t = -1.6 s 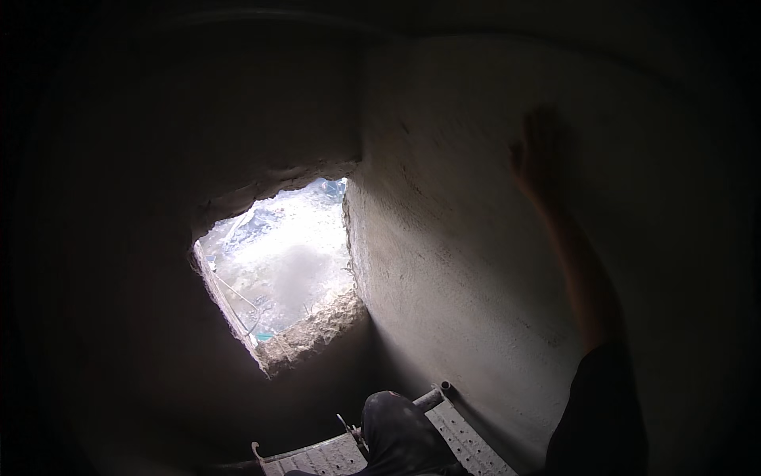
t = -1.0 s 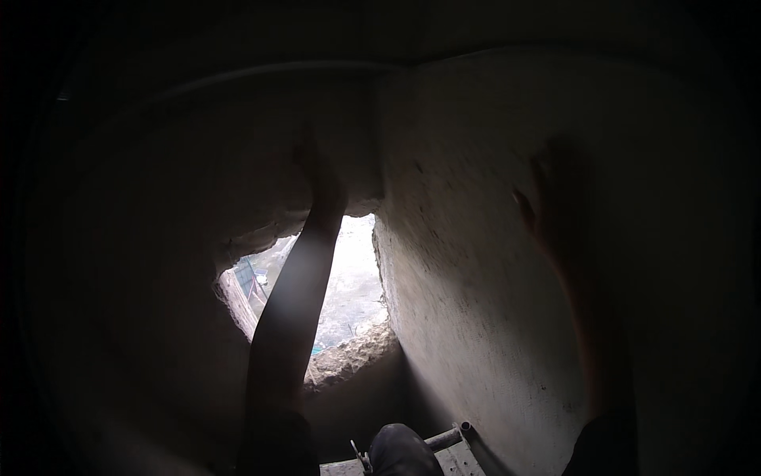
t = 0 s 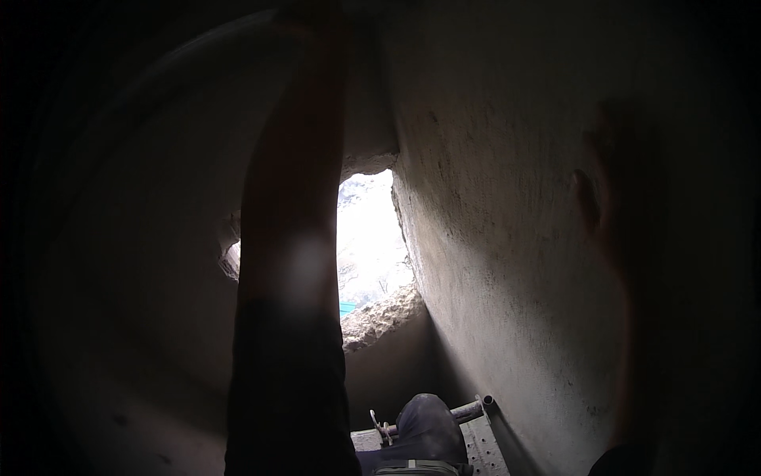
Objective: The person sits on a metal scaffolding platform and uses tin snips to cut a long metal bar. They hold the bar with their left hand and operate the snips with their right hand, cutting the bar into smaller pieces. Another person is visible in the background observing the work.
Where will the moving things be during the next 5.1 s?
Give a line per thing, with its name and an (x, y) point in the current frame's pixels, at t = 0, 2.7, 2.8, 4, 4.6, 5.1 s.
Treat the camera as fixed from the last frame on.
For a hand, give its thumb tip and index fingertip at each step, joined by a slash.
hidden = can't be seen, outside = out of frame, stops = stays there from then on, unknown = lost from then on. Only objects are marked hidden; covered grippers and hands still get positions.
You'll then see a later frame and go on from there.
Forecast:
long grey metal bar: (220, 33) outside outside outside outside hidden
left hand: outside/(294, 10) (453, 413)/(447, 406) (453, 419)/(446, 412) unknown
right hand: (575, 167)/(592, 127) (366, 451)/(344, 442) (366, 454)/(340, 446) outside outside outside

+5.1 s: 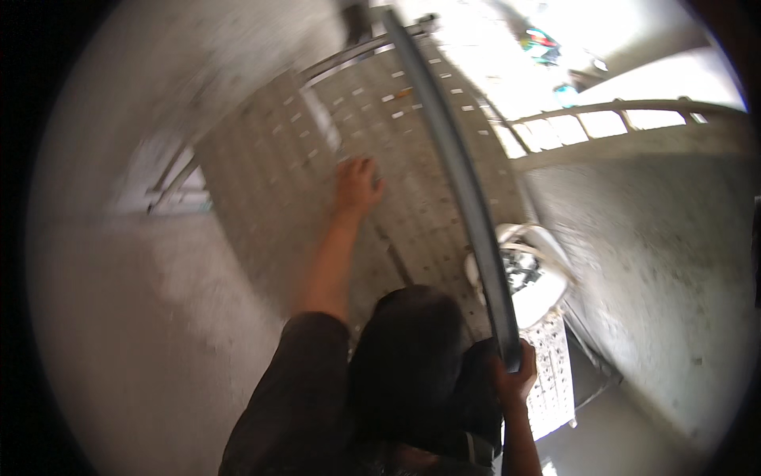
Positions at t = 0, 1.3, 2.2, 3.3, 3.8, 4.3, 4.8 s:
long grey metal bar: (472, 208) (446, 240) (416, 159) stops
small grey metal piece: (376, 181) (394, 271) (523, 257) (508, 108) (520, 98) (559, 85) (519, 94)
left hand: (383, 181)/(371, 160) (400, 282)/(400, 264) (366, 139)/(355, 124) (366, 140)/(356, 126) (368, 145)/(350, 130) stops
right hand: (492, 358)/(520, 340) (466, 339)/(485, 320) (513, 261)/(522, 245) (504, 109)/(506, 106) (513, 93)/(516, 96) (558, 77)/(555, 81) (520, 84)/(514, 90)

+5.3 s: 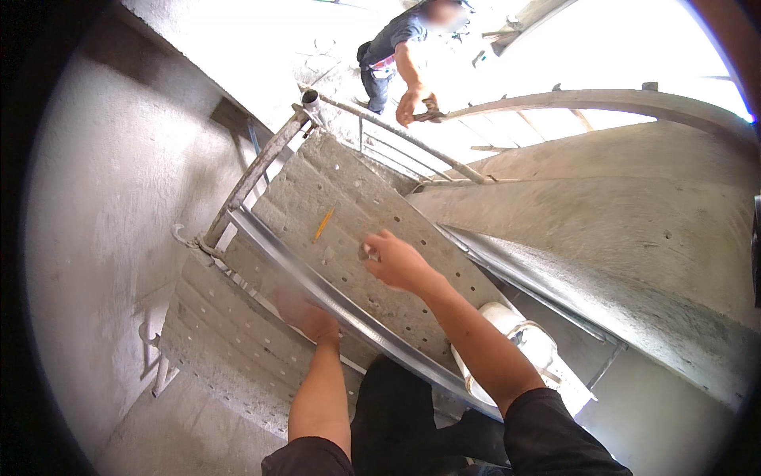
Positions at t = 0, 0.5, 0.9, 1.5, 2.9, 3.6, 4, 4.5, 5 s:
yellow-handled tin snips: (426, 114) (426, 114) (426, 114) (426, 114) (426, 114) (426, 114) (426, 114) (426, 114) (412, 106)
small grey metal piece: (369, 251) (535, 139) (616, 154) hidden (446, 119) (477, 106) hidden hidden hidden
right hand: (368, 260)/(369, 248) (510, 171)/(529, 132) unknown

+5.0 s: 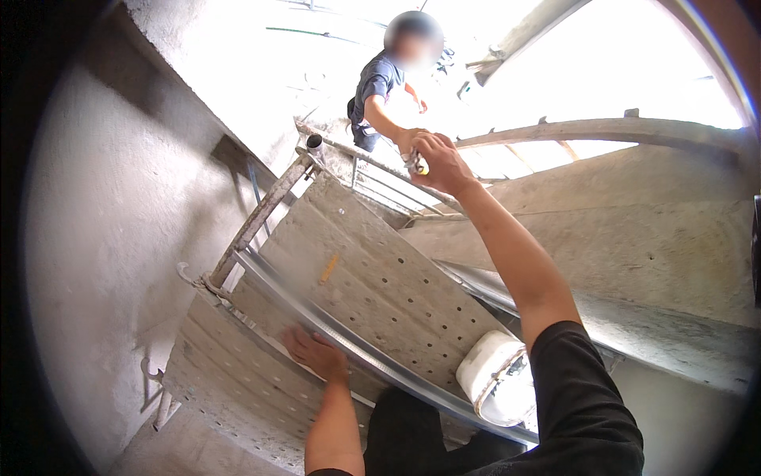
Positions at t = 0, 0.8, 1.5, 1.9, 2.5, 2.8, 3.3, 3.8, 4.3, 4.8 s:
long grey metal bar: (371, 359) (371, 359) (371, 359) (371, 359) (371, 359) (371, 359) (371, 359) (446, 358) (440, 380) (498, 406)
yellow-handled tin snips: (417, 162) (320, 289) (590, 472) outside outside outside outside outside outside outside
left hand: (314, 336)/(295, 326) (313, 337)/(295, 327) (351, 351)/(322, 342) (419, 421)/(391, 401) (530, 438)/(529, 422) (520, 449)/(521, 429) (519, 415)/(521, 402) (520, 395)/(521, 384) (521, 414)/(523, 405) (556, 468)/(574, 459)
right hand: (412, 175)/(411, 148) (309, 313)/(287, 262) (551, 412)/(513, 396) (571, 471)/(583, 443) outside outside outside outside (556, 474)/(558, 470) outside

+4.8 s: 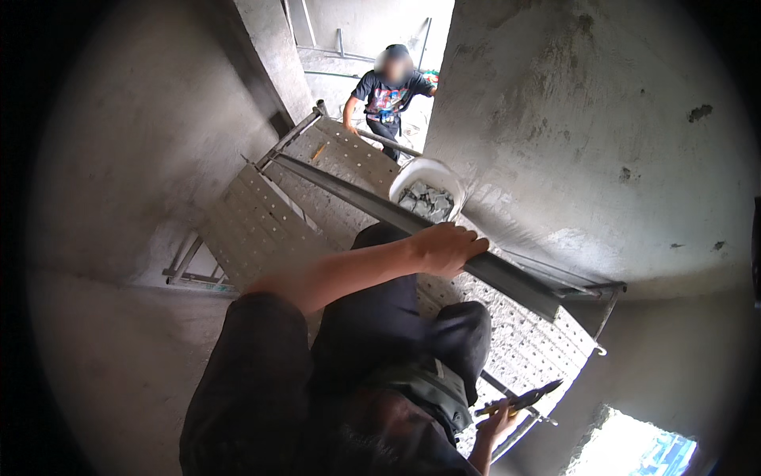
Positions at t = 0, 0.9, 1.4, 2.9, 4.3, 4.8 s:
long grey metal bar: (410, 223) (446, 261) (447, 266) (459, 282) (454, 282) (453, 271)
yellow-handled tin snips: (517, 403) (536, 400) (538, 391) (564, 409) (548, 398) (559, 392)
left hand: (466, 269)/(481, 248) (496, 322)/(490, 295) (501, 321)/(492, 299) (521, 351)/(506, 332) (509, 347)/(498, 329) (512, 347)/(499, 325)
right hand: (508, 402)/(513, 398) (505, 424)/(516, 421) (509, 412)/(517, 413) (535, 437)/(542, 434) (522, 424)/(529, 420) (537, 416)/(545, 414)

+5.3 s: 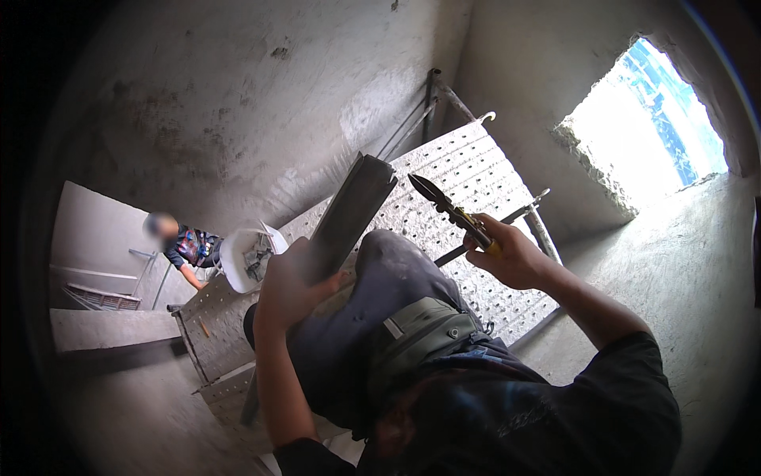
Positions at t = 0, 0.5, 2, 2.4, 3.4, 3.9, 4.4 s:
long grey metal bar: (319, 259) (332, 269) (333, 271) (333, 269) (284, 301) (293, 329) (296, 333)
yellow-handled tin snips: (458, 215) (455, 216) (451, 213) (447, 212) (479, 176) (444, 218) (472, 234)
left hand: (342, 276)/(323, 257) (355, 290)/(333, 267) (359, 290)/(334, 268) (358, 287)/(337, 265) (342, 252)/(339, 227) (364, 257)/(351, 231) (369, 264)/(351, 235)
right hand: (471, 260)/(468, 232) (470, 255)/(462, 233) (466, 249)/(476, 238) (460, 249)/(472, 240) (474, 207)/(478, 206) (437, 224)/(447, 231) (472, 254)/(469, 250)

